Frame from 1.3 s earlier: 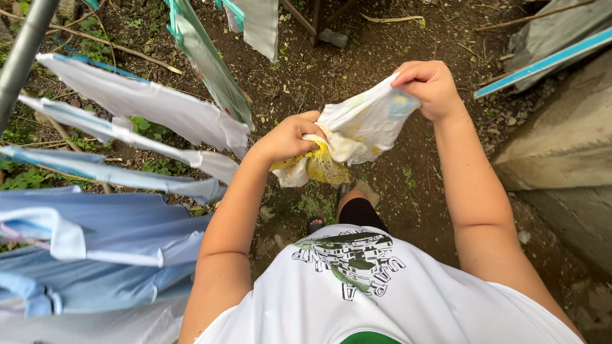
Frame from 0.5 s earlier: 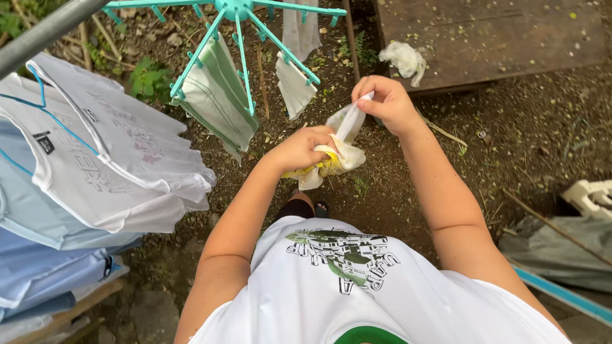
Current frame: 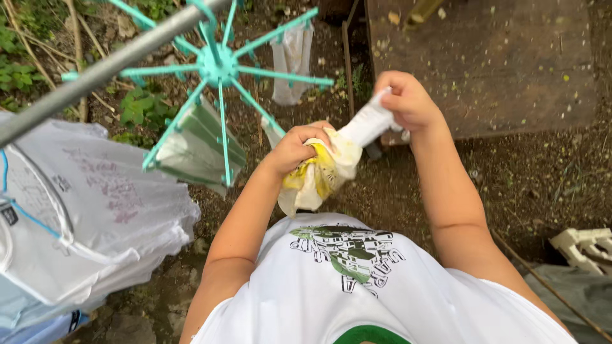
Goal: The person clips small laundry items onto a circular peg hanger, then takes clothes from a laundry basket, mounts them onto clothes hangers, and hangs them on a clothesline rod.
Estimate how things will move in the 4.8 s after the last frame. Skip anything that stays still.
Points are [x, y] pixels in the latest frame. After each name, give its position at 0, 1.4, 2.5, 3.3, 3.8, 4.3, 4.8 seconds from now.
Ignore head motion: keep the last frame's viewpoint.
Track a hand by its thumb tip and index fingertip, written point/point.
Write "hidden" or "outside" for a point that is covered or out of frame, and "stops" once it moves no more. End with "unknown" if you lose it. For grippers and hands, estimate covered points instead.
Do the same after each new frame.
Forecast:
teal circular peg hanger: [217, 65] [235, 93] [257, 96] [255, 69] [258, 76] [265, 67] [244, 79]
small white cloth with pastel print: [368, 121] [289, 236] [243, 164] [304, 156] [268, 196] [291, 157] [252, 128]
small yellow patterned cloth: [314, 169] [248, 253] [233, 166] [284, 171] [228, 182] [257, 158] [244, 151]
small cream cloth: [306, 193] [232, 230] [236, 186] [295, 184] [233, 201] [269, 175] [257, 169]
left hand: [313, 156]/[329, 151] [215, 252]/[212, 244] [216, 150]/[204, 131] [289, 156]/[268, 127] [222, 167]/[216, 136] [247, 150]/[241, 137] [232, 146]/[229, 133]
right hand: [371, 101]/[372, 100] [282, 128]/[272, 131] [259, 95]/[265, 83] [255, 66]/[265, 64] [257, 67]/[266, 66] [264, 71]/[273, 61] [252, 126]/[246, 133]

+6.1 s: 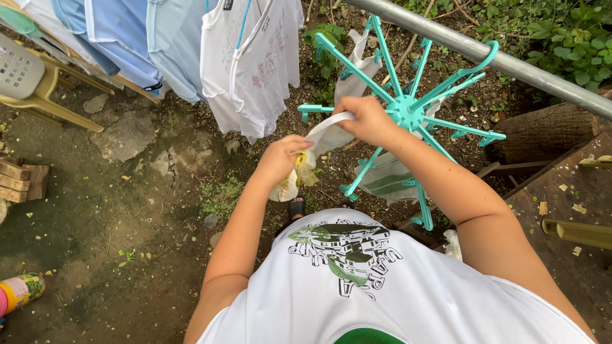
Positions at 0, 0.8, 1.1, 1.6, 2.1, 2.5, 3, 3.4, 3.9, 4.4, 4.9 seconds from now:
small white cloth with pastel print: [330, 132] [303, 139] [307, 148] [290, 134] [291, 123] [297, 128] [296, 124] [295, 120] [293, 115] stops
small yellow patterned cloth: [304, 169] [291, 162] [294, 169] [285, 147] [289, 142] [293, 139] [286, 117] [302, 117] [345, 106] [309, 122] [310, 137]
small cream cloth: [284, 188] [279, 183] [290, 191] [277, 169] [276, 157] [277, 155] [289, 148] [300, 158] [269, 174] [303, 171] [283, 176]
left hand: [295, 156]/[312, 145] [287, 151]/[298, 132] [295, 158]/[308, 143] [289, 135]/[302, 121] [284, 129]/[302, 125] [286, 125]/[304, 119] [268, 97]/[265, 87] [265, 101]/[263, 89] [276, 135]/[270, 139] [297, 130]/[305, 126] [287, 133]/[286, 123]
right hand: [336, 123]/[337, 118] [316, 129]/[316, 126] [313, 130]/[313, 130] [302, 109]/[302, 88] [313, 111]/[318, 106] [314, 115]/[318, 111] [308, 130]/[311, 108] [328, 106]/[326, 104] [366, 57]/[356, 62] [327, 124]/[312, 92] [336, 131]/[329, 120]

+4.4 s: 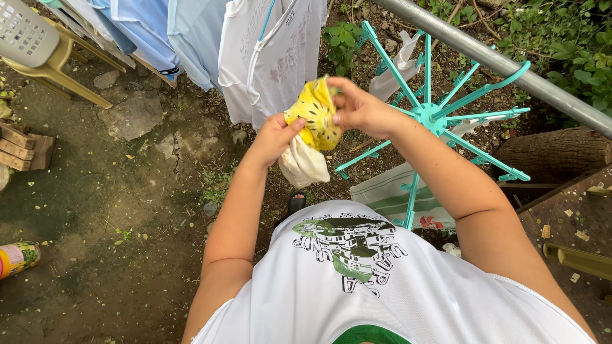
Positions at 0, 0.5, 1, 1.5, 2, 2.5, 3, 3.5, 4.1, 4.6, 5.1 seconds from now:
small yellow patterned cloth: [317, 115] [314, 131] [331, 125] [330, 124] [336, 141] [331, 121] [324, 117] [319, 119] [346, 126] [318, 131] [322, 128]
small cream cloth: [303, 163] [283, 166] [283, 153] [269, 163] [295, 153] [302, 147] [299, 144] [272, 142] [309, 143] [271, 150] [287, 139]
left hand: [303, 122]/[311, 119] [293, 124]/[292, 114] [293, 124]/[294, 117] [285, 129]/[281, 126] [322, 130]/[321, 112] [320, 124]/[316, 105] [309, 101]/[315, 95] [264, 91]/[268, 92] [330, 106]/[331, 98] [288, 109]/[285, 110] [294, 97]/[294, 98]
right hand: [335, 119]/[325, 86] [341, 128]/[336, 117] [362, 107]/[360, 101] [369, 107]/[369, 96] [336, 116]/[325, 106] [340, 114]/[341, 108] [342, 128]/[341, 122] [373, 133]/[369, 125] [337, 106]/[337, 83] [361, 119]/[362, 118] [346, 127]/[340, 117]

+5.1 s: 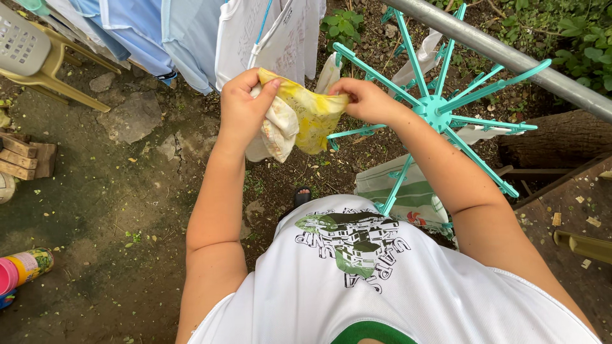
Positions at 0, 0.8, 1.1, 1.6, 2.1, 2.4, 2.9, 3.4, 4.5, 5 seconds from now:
teal circular peg hanger: [432, 114] [432, 114] [432, 114] [432, 114] [432, 114] [432, 114] [432, 114] [432, 114] [417, 108] [410, 107]
small yellow patterned cloth: [312, 113] [314, 118] [307, 108] [309, 107] [307, 111] [320, 117] [315, 107] [318, 96] [326, 98] [330, 97]
small cream cloth: [275, 130] [286, 150] [281, 146] [273, 140] [262, 137] [266, 144] [268, 137] [296, 139] [312, 135] [316, 134]
left hand: [277, 84]/[278, 85] [304, 125]/[314, 116] [302, 115]/[311, 103] [276, 97]/[280, 83] [280, 100]/[279, 73] [289, 112]/[289, 104] [280, 90]/[274, 91] [323, 108]/[317, 96] [325, 98]/[323, 99] [327, 102]/[326, 101]
right hand: [338, 108]/[330, 98] [339, 104]/[341, 98] [332, 92]/[332, 88] [349, 96]/[347, 90] [349, 97]/[359, 89] [355, 97]/[364, 92] [352, 81]/[357, 75] [331, 96]/[327, 88] [349, 100]/[350, 87] [340, 96]/[344, 87]

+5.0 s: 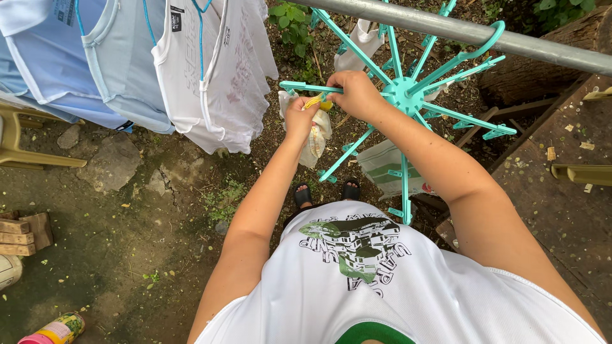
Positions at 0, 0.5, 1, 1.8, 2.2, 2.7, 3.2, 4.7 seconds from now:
teal circular peg hanger: [403, 97] [400, 96] [419, 103] stops
small yellow patterned cloth: [318, 102] [325, 107] [322, 128] [298, 292] stops
small cream cloth: [316, 138] [320, 139] [296, 154] [267, 166] [277, 176] [280, 164] [297, 170] [322, 197]
left hand: [318, 103]/[317, 102] [318, 106]/[319, 103] [309, 129]/[303, 119] [238, 157]/[249, 156] [230, 164]/[257, 127] [277, 165]/[273, 161] [287, 185]/[288, 170] [331, 179]/[319, 164]
right hand: [328, 98]/[330, 89] [328, 98]/[331, 89] [325, 117]/[324, 102] [315, 142]/[285, 119] [294, 144]/[292, 138] [284, 150]/[293, 146] [313, 149]/[293, 131] [333, 178]/[320, 176]

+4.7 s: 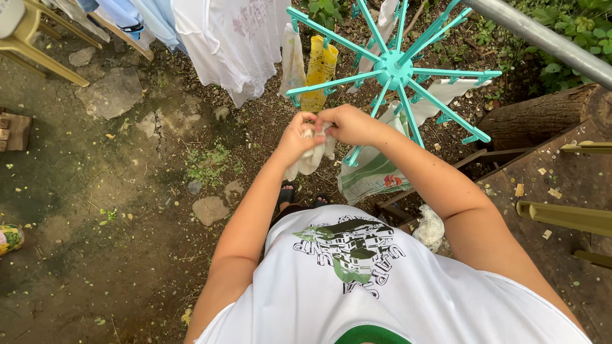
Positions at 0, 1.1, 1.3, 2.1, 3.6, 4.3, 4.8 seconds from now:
teal circular peg hanger: [393, 70] [394, 71] [394, 73] [397, 69] [396, 66] [424, 80] [452, 93]
small cream cloth: [312, 153] [318, 121] [321, 125] [300, 120] [308, 118] [362, 102] [362, 102]
left hand: [325, 141]/[318, 124] [324, 106]/[321, 106] [322, 105]/[320, 105] [288, 118]/[285, 111] [299, 113]/[298, 111] [417, 84]/[427, 62] [461, 88]/[474, 70]
right hand: [328, 135]/[318, 129] [333, 99]/[329, 87] [333, 100]/[330, 88] [306, 108]/[296, 88] [304, 106]/[304, 94] [436, 87]/[453, 70] [453, 90]/[459, 82]

